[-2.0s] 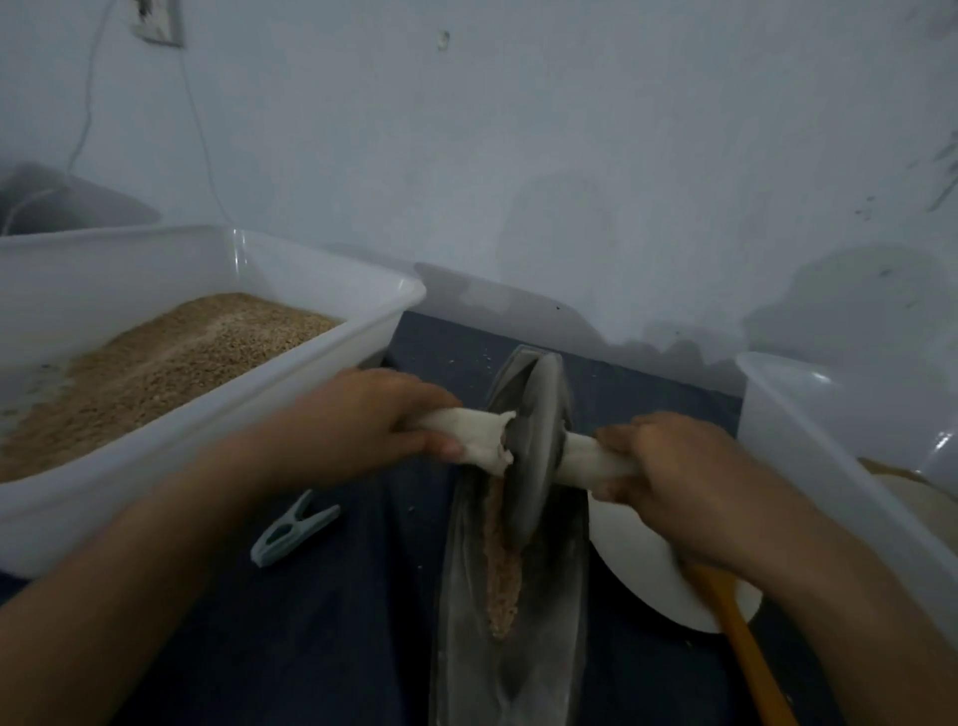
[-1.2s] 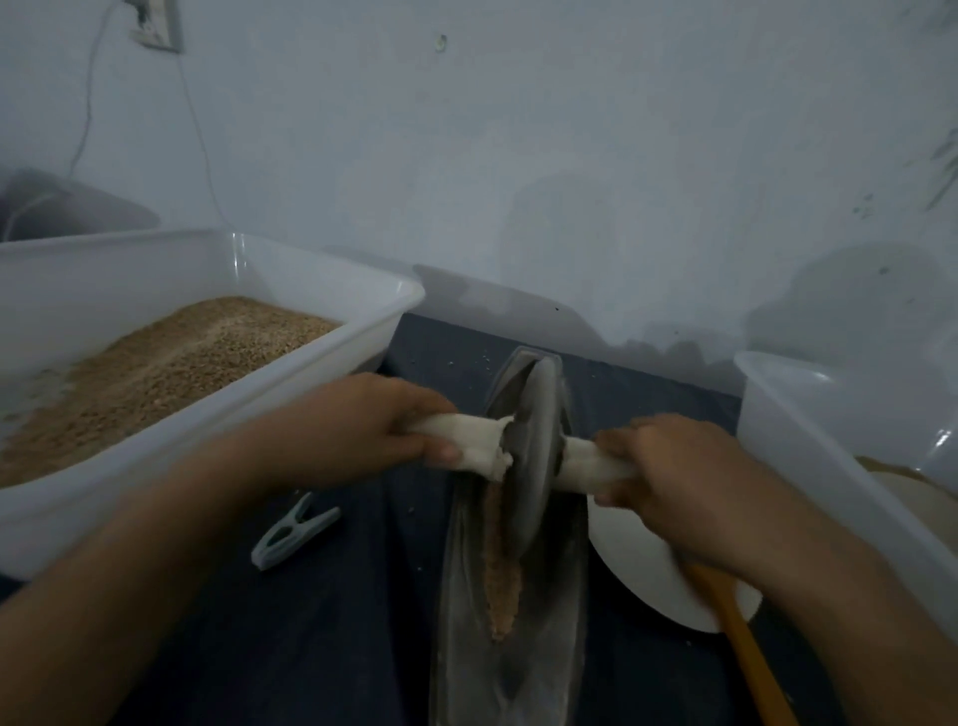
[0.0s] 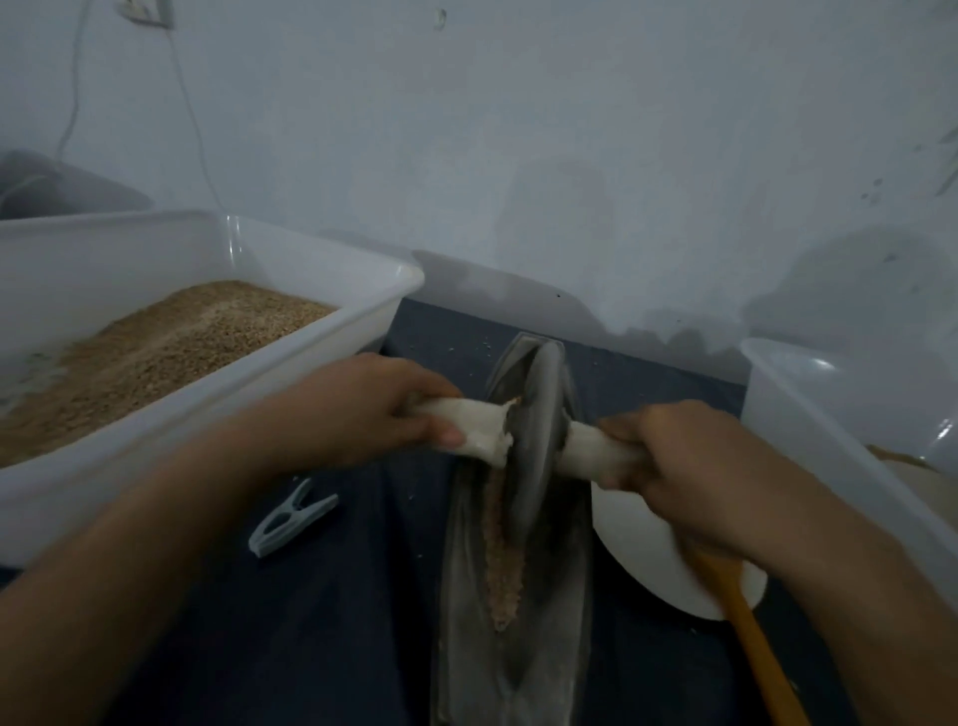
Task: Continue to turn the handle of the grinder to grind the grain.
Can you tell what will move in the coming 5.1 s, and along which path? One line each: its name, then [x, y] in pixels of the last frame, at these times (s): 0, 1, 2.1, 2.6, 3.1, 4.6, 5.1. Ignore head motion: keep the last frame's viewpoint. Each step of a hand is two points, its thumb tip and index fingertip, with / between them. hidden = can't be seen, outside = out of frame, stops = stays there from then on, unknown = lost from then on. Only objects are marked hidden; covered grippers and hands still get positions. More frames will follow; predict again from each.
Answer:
metal grinding wheel with white handles: [536, 442] [541, 417] [537, 501] [537, 429] [536, 437] [538, 467] [542, 495]
left hand: [471, 433]/[475, 403] [472, 414]/[481, 366] [455, 474]/[477, 463] [474, 428]/[478, 393] [470, 427]/[466, 408] [466, 453]/[472, 436] [469, 468]/[483, 452]
right hand: [591, 449]/[575, 428] [579, 432]/[574, 392] [591, 534]/[577, 467] [580, 446]/[566, 406] [591, 442]/[568, 413] [592, 479]/[573, 455] [592, 521]/[589, 480]

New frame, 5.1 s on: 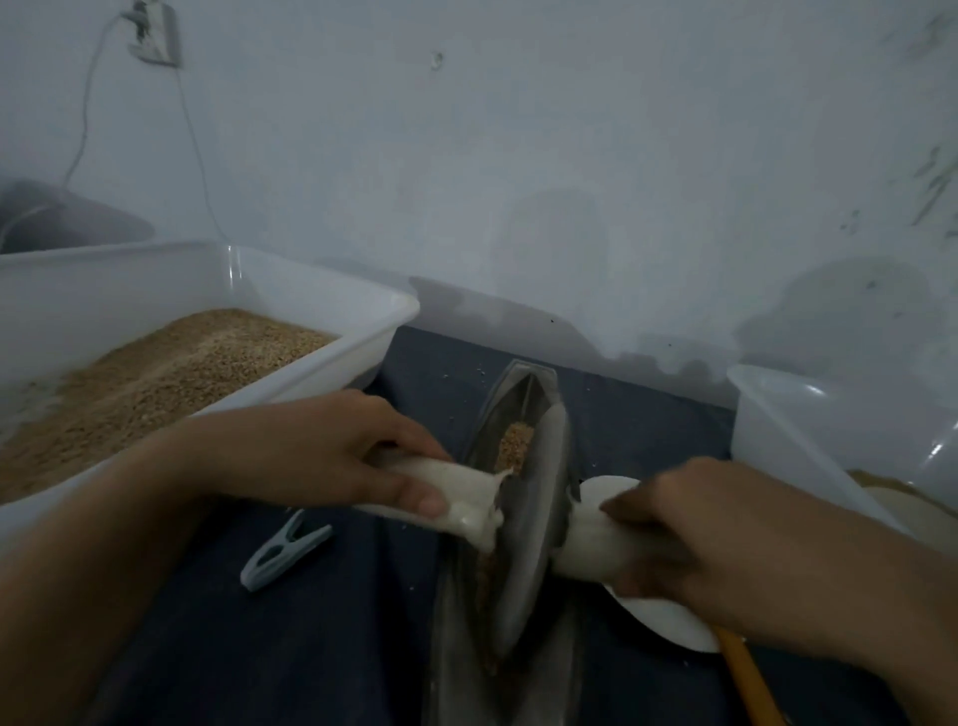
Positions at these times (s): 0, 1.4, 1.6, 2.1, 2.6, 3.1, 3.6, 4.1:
metal grinding wheel with white handles: [531, 527] [528, 460] [528, 535] [533, 444] [531, 481] [532, 539] [529, 451] [530, 483]
left hand: [459, 502]/[474, 483] [462, 462]/[473, 424] [440, 510]/[471, 493] [467, 444]/[478, 392] [465, 471]/[483, 442] [446, 512]/[480, 492] [463, 454]/[473, 409] [461, 483]/[478, 455]
right hand: [581, 553]/[579, 511] [569, 477]/[556, 444] [581, 575]/[575, 524] [573, 462]/[563, 418] [590, 499]/[574, 478] [591, 599]/[582, 533] [582, 476]/[575, 448] [596, 513]/[590, 503]

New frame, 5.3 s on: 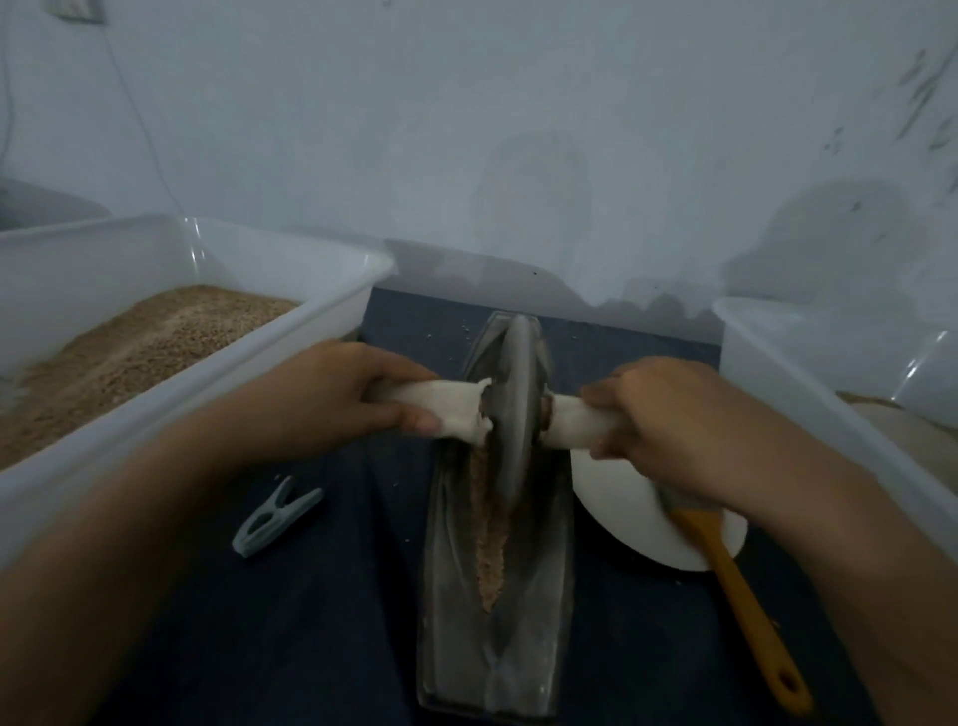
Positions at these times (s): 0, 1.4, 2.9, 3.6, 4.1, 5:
metal grinding wheel with white handles: [515, 415] [514, 384] [514, 385] [512, 420] [517, 454] [520, 475]
left hand: [447, 427]/[461, 387] [446, 391]/[448, 342] [443, 389]/[450, 336] [440, 421]/[460, 394] [426, 448]/[455, 432] [434, 466]/[474, 427]
right hand: [578, 436]/[568, 420] [569, 397]/[554, 348] [577, 399]/[558, 354] [572, 427]/[551, 408] [575, 485]/[564, 453] [584, 521]/[567, 470]

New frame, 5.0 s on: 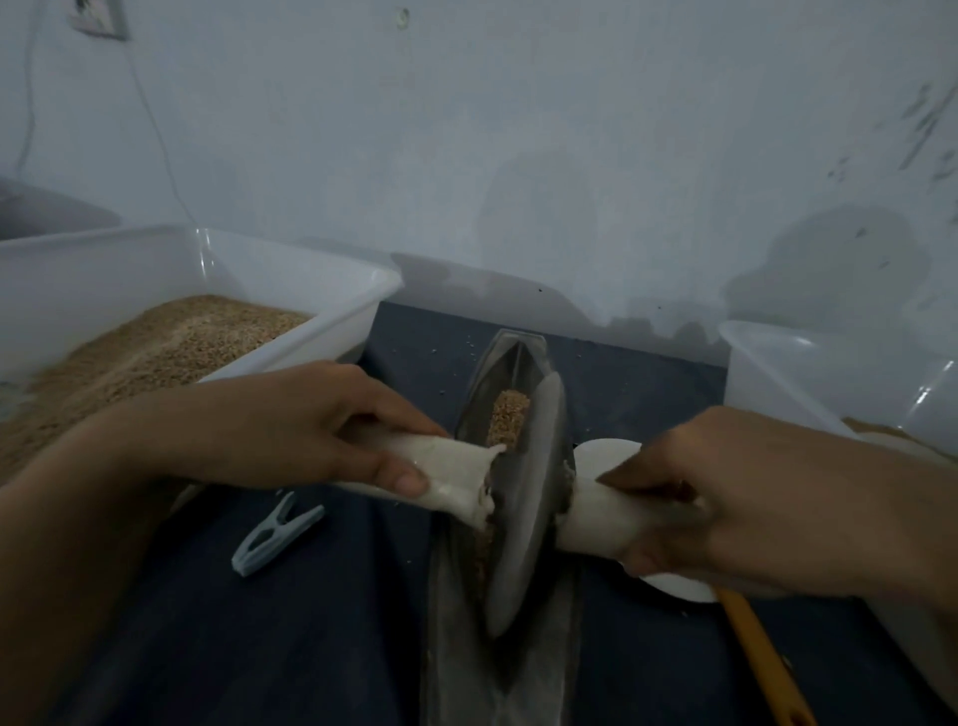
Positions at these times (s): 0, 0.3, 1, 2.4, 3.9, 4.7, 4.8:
metal grinding wheel with white handles: [527, 501] [520, 405] [519, 440] [522, 498] [524, 505] [525, 509] [521, 479]
left hand: [441, 491]/[481, 450] [444, 410]/[451, 358] [447, 440]/[464, 413] [428, 477]/[458, 463] [433, 477]/[456, 462] [429, 487]/[463, 464] [436, 471]/[461, 454]
right hand: [592, 550]/[574, 496] [575, 417]/[559, 362] [580, 454]/[554, 430] [576, 526]/[551, 467] [583, 539]/[548, 458] [583, 547]/[544, 457] [575, 499]/[547, 451]

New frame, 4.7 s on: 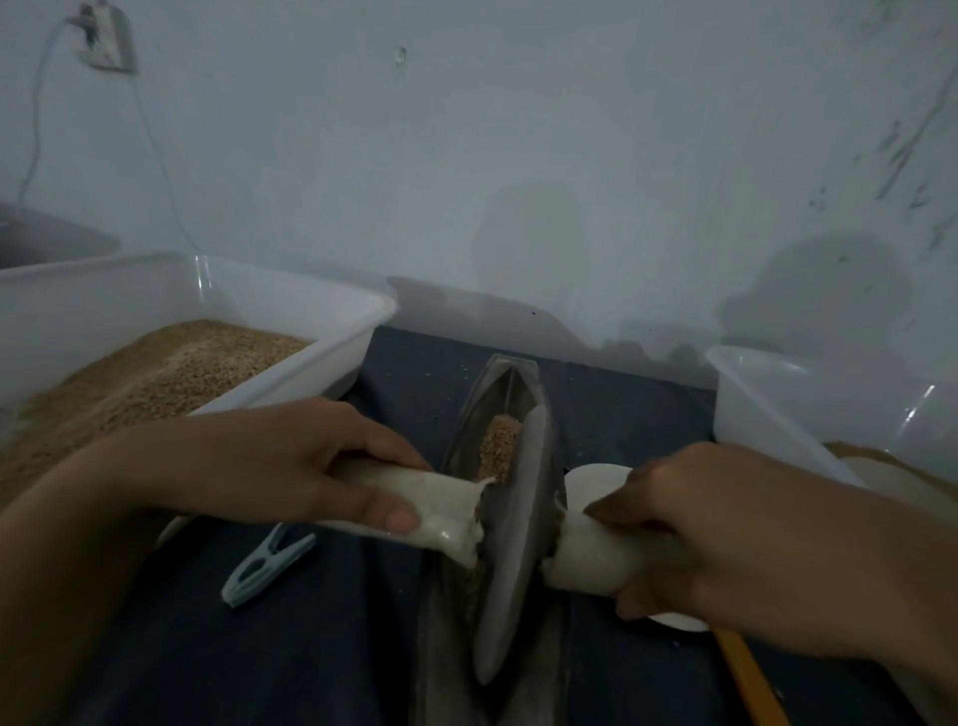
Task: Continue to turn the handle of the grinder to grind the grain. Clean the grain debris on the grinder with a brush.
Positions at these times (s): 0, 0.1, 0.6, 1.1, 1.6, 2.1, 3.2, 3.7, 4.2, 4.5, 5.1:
metal grinding wheel with white handles: [515, 539] [512, 508] [509, 479] [514, 437] [516, 528] [510, 465] [510, 432] stops
orange-handled brush: [730, 642] [730, 642] [730, 642] [730, 642] [730, 642] [730, 642] [717, 624] [739, 533] [715, 373] [572, 469] [575, 446]
left hand: [419, 518]/[454, 494] [427, 501]/[452, 482] [433, 485]/[457, 451] [440, 441]/[450, 387] [420, 516]/[463, 486] [440, 473]/[458, 435] [445, 443]/[449, 389] stops
right hand: [572, 577]/[534, 486] [565, 527]/[538, 479] [566, 495]/[551, 472] [567, 453]/[545, 412] [579, 571]/[542, 484] [568, 466]/[549, 439] [663, 593]/[678, 544] [703, 543]/[689, 540] [808, 260]/[735, 368] [586, 361]/[578, 447] [552, 373]/[559, 444]

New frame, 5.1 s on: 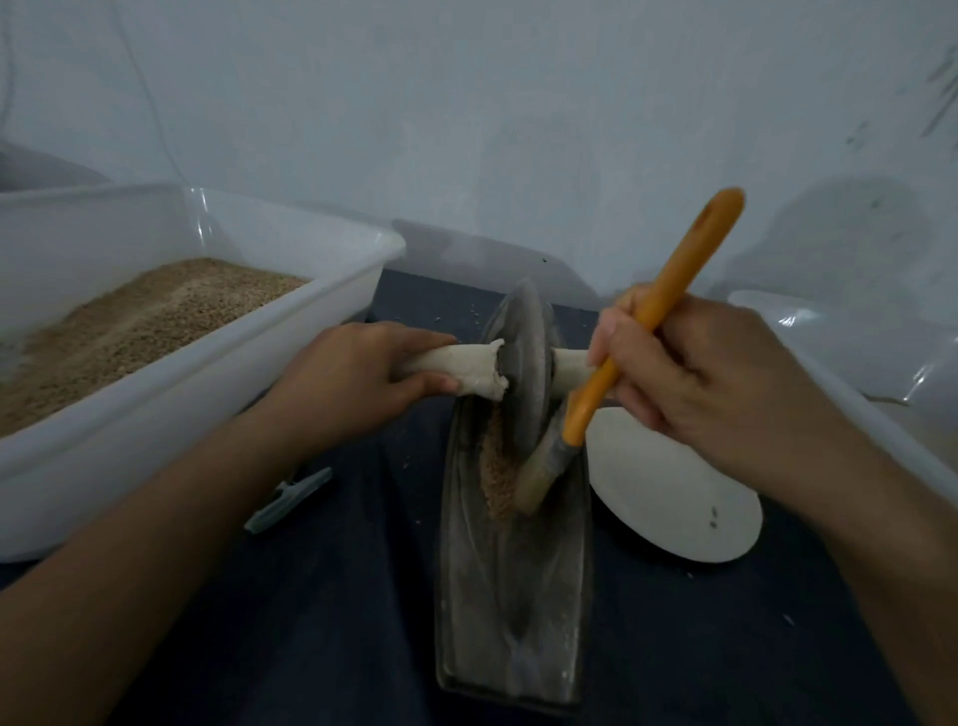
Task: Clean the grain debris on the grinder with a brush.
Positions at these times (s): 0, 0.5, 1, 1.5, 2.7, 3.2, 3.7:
metal grinding wheel with white handles: [525, 370] [527, 371] [535, 429] [542, 441] [541, 438] [527, 416] [523, 411]
orange-handled brush: [621, 359] [656, 337] [673, 257] [590, 329] [635, 312] [671, 400] [707, 487]
left hand: [458, 378]/[465, 327] [457, 378]/[467, 323] [422, 431]/[483, 382] [428, 440]/[474, 387] [431, 437]/[470, 393] [437, 434]/[471, 385] [434, 416]/[468, 373]
right hand: [588, 292]/[590, 370] [645, 244]/[634, 342] [677, 231]/[645, 252] [587, 336]/[562, 332] [625, 295]/[595, 315] unknown

